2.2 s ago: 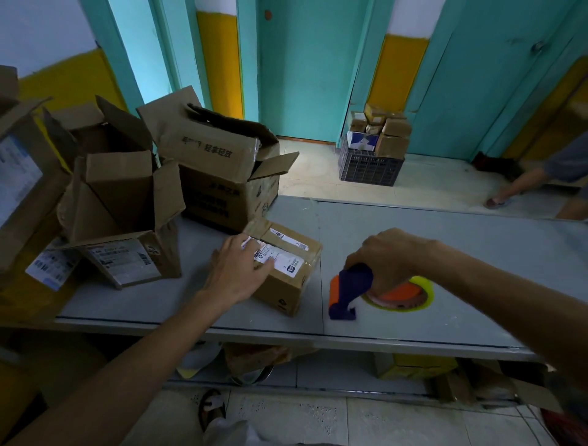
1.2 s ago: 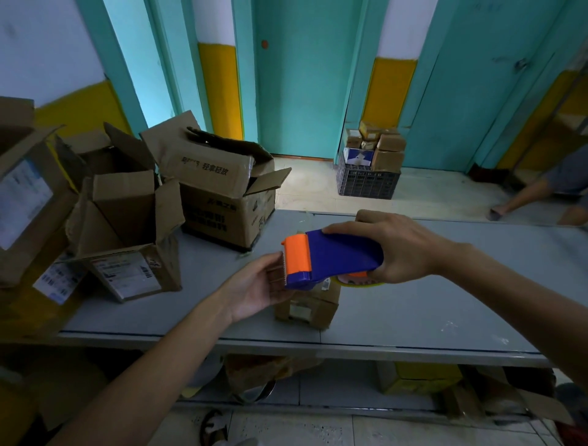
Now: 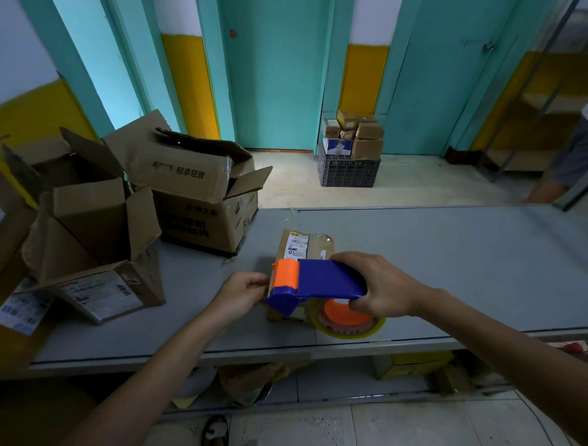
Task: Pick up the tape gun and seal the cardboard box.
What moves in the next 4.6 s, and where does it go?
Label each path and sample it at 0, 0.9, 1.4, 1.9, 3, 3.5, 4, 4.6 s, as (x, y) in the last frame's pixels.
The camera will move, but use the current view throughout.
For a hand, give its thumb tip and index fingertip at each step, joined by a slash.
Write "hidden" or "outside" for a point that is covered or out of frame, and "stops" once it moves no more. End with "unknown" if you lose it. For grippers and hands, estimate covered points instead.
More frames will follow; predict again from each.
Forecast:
blue and orange tape gun: (326, 292) (363, 272) (379, 269) (371, 268) (367, 270) (394, 269) (369, 275) (365, 280)
left hand: (275, 286)/(285, 287) (264, 265)/(264, 272) (264, 262)/(270, 262) (264, 261)/(267, 264) (316, 254)/(317, 231) (317, 257)/(316, 232) (326, 262)/(317, 230) (324, 263)/(317, 230)
right hand: (338, 305)/(323, 259) (377, 298)/(355, 243) (394, 295)/(370, 242) (386, 292)/(363, 245) (377, 296)/(357, 249) (401, 297)/(384, 250) (375, 299)/(359, 258) (368, 291)/(347, 254)

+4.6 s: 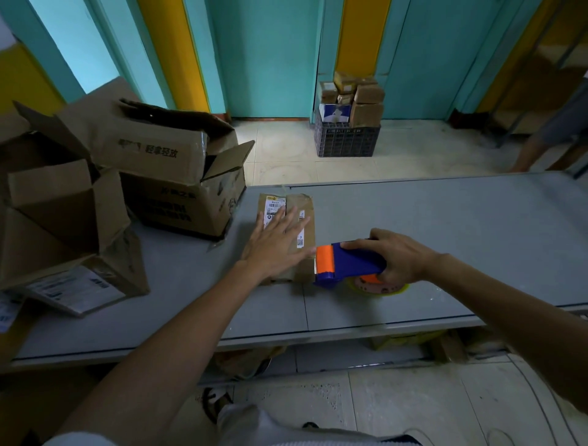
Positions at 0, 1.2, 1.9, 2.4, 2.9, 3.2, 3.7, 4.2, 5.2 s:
blue and orange tape gun: (358, 267) (362, 277) (377, 277) (385, 273) stops
left hand: (315, 247)/(308, 211) (315, 247)/(308, 212) (309, 249)/(304, 210) (238, 233)/(241, 233) (239, 266)/(246, 255) (242, 270)/(244, 248) (251, 270)/(247, 260) (257, 271)/(249, 259) (266, 266)/(261, 232)
right hand: (363, 275)/(340, 236) (371, 280)/(345, 251) (376, 283)/(353, 250) (327, 253)/(328, 238) (308, 265)/(307, 252) (309, 275)/(308, 255) (299, 266)/(305, 251) (298, 272)/(303, 253) (296, 259)/(310, 229)

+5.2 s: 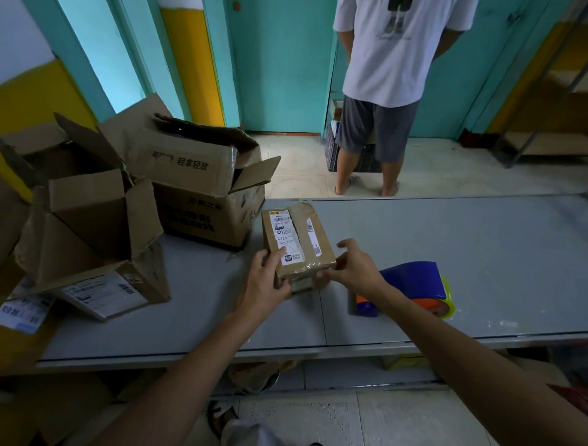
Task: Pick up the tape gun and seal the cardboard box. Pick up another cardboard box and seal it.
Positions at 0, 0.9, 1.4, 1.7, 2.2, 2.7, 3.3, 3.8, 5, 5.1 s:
small cardboard box with white labels: (298, 246) (297, 265) (290, 264) (287, 265) (287, 266) (276, 273) (385, 205) outside outside outside
left hand: (286, 279)/(282, 245) (272, 292)/(275, 262) (244, 258)/(250, 259) (254, 259)/(250, 252) (261, 258)/(252, 233) (270, 283)/(255, 280) (367, 239)/(350, 185) outside outside outside
right hand: (317, 273)/(330, 244) (333, 224)/(326, 219) (331, 261)/(330, 256) (321, 255)/(321, 257) (303, 244)/(314, 220) (290, 262)/(299, 252) (403, 201)/(419, 164) outside outside outside

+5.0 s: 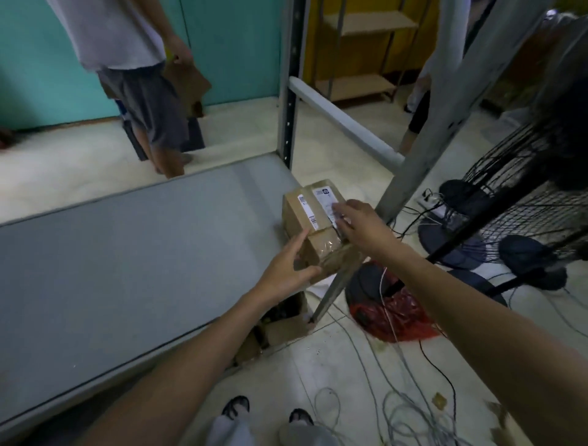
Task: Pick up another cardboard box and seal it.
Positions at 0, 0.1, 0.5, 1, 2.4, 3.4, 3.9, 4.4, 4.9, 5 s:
small cardboard box with white labels: (319, 225) (322, 224) (330, 238) hidden hidden hidden hidden hidden hidden hidden
left hand: (322, 265)/(311, 222) (331, 267)/(315, 222) (207, 250)/(176, 210) outside outside outside outside outside outside outside
right hand: (338, 220)/(334, 209) (338, 216)/(336, 213) (238, 184)/(224, 158) outside outside outside outside outside outside outside

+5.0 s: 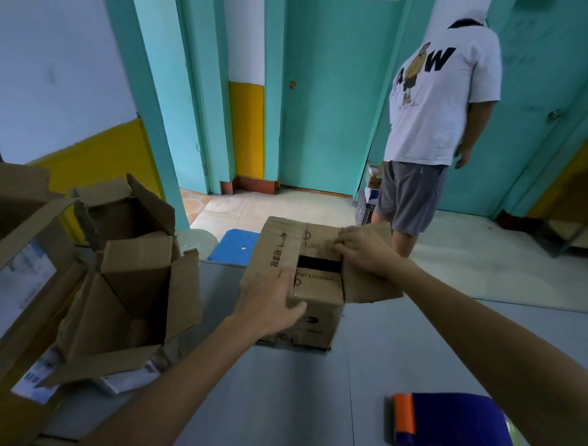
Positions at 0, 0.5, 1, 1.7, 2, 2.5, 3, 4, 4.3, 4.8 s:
blue and orange tape gun: (452, 421) (452, 421) (452, 421) (451, 432) (452, 437) (455, 356) (333, 278) (331, 244) (331, 256) (325, 252)
larger cardboard box with black Chinese print: (299, 285) (302, 287) (298, 284) (311, 294) (338, 335) (341, 349) (338, 359) (333, 342) stops
left hand: (308, 295)/(299, 262) (320, 283)/(293, 257) (321, 287)/(318, 274) (347, 339)/(321, 286) (324, 388)/(318, 312) (304, 396)/(313, 327) (275, 345)/(282, 300) (302, 309)/(291, 266) (295, 309)/(298, 283) (254, 254)/(274, 263)
right hand: (336, 242)/(334, 242) (335, 261)/(331, 246) (343, 292)/(343, 262) outside/(419, 385) (447, 443)/(412, 397) (465, 368)/(394, 325) (347, 286)/(296, 240) (344, 252)/(306, 209) (343, 262)/(307, 221) (334, 262)/(300, 217)

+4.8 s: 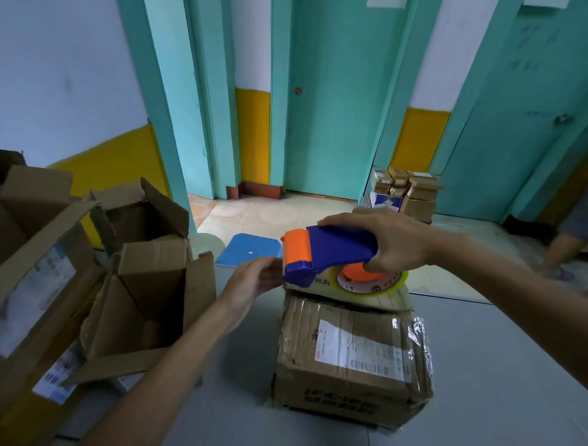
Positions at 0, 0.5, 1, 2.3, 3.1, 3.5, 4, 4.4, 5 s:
blue and orange tape gun: (342, 255) (348, 248) (361, 251) (391, 293) (386, 302) (408, 308) (553, 333) (500, 352) (495, 371)
left hand: (271, 257)/(290, 265) (288, 249)/(294, 250) (295, 251)/(303, 254) (252, 291)/(264, 297) (257, 282)/(260, 267) (329, 294)/(323, 268) (328, 296)/(322, 268) (330, 299)/(325, 268) (426, 336)/(409, 287)
right hand: (352, 264)/(317, 220) (355, 259)/(325, 207) (365, 262)/(333, 205) (396, 293)/(351, 261) (378, 293)/(338, 268) (389, 297)/(349, 270) (519, 330)/(468, 283) (475, 351)/(435, 305) (482, 383)/(449, 328)

